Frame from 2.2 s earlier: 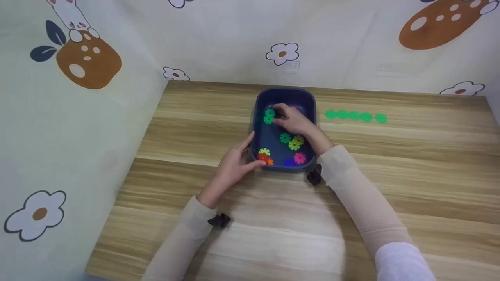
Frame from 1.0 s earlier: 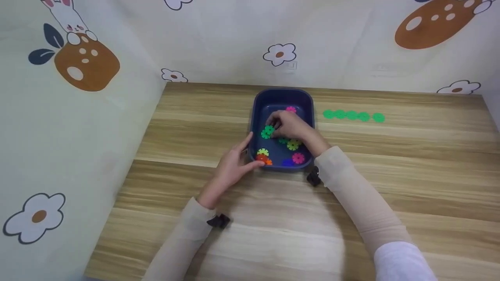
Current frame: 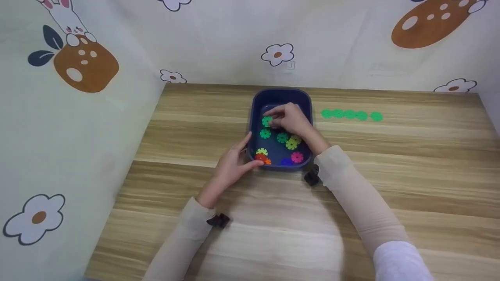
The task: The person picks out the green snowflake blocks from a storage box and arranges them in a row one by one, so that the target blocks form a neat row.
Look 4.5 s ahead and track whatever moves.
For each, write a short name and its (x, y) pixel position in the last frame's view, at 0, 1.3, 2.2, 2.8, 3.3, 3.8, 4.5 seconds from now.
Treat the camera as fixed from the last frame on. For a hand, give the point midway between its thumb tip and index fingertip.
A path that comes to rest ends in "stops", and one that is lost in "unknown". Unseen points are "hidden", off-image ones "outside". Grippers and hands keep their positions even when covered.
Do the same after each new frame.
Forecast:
green snowflake block: (267, 122) (292, 103) (334, 96) (370, 99) (389, 108) (391, 116) (387, 117)
right hand: (264, 121) (290, 103) (332, 94) (369, 99) (388, 109) (391, 116) (387, 117)

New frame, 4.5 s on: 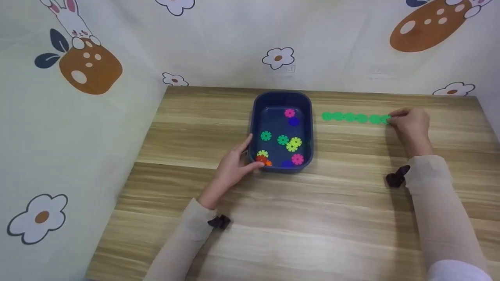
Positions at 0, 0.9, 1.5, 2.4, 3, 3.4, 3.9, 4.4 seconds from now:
right hand: (386, 120) (385, 114) (369, 104) (319, 104) (287, 114) (273, 122) (264, 129) (262, 140)

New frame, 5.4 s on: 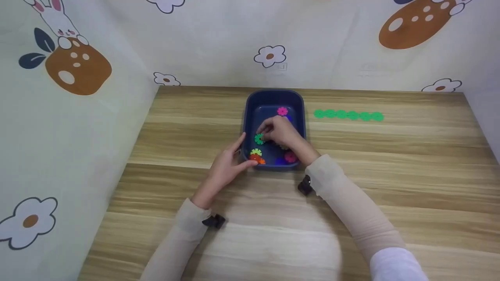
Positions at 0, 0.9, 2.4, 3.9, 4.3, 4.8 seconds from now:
green snowflake block: (259, 139) (266, 126) (366, 89) (389, 115) stops
right hand: (257, 138) (265, 124) (366, 87) (388, 116) (386, 117) (388, 112)

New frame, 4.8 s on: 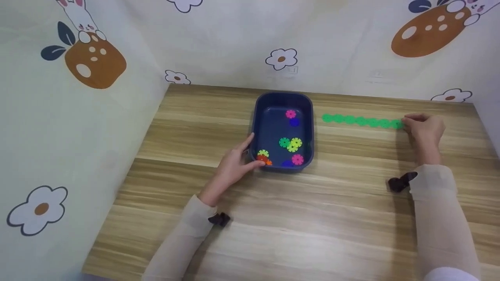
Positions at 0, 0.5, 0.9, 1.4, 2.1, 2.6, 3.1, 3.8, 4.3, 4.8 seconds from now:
green snowflake block: (284, 143) (284, 143) (284, 143) (284, 143) (284, 143) (282, 144) (276, 148) (272, 151) (270, 149) (269, 147)
right hand: (397, 120) (376, 108) (349, 105) (317, 109) (280, 124) (271, 140) (274, 152) (270, 154) (267, 150) (265, 148)

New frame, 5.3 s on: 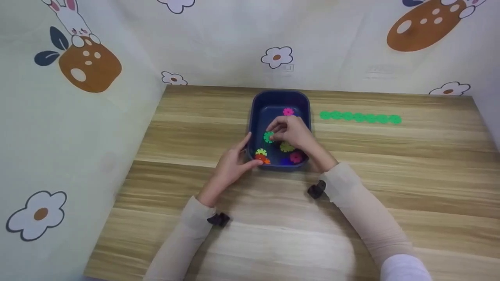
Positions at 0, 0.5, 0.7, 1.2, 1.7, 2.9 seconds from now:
green snowflake block: (269, 137) (283, 120) (295, 113) (338, 98) (385, 98) (410, 121)
right hand: (266, 137) (281, 120) (292, 112) (336, 97) (384, 98) (408, 120)

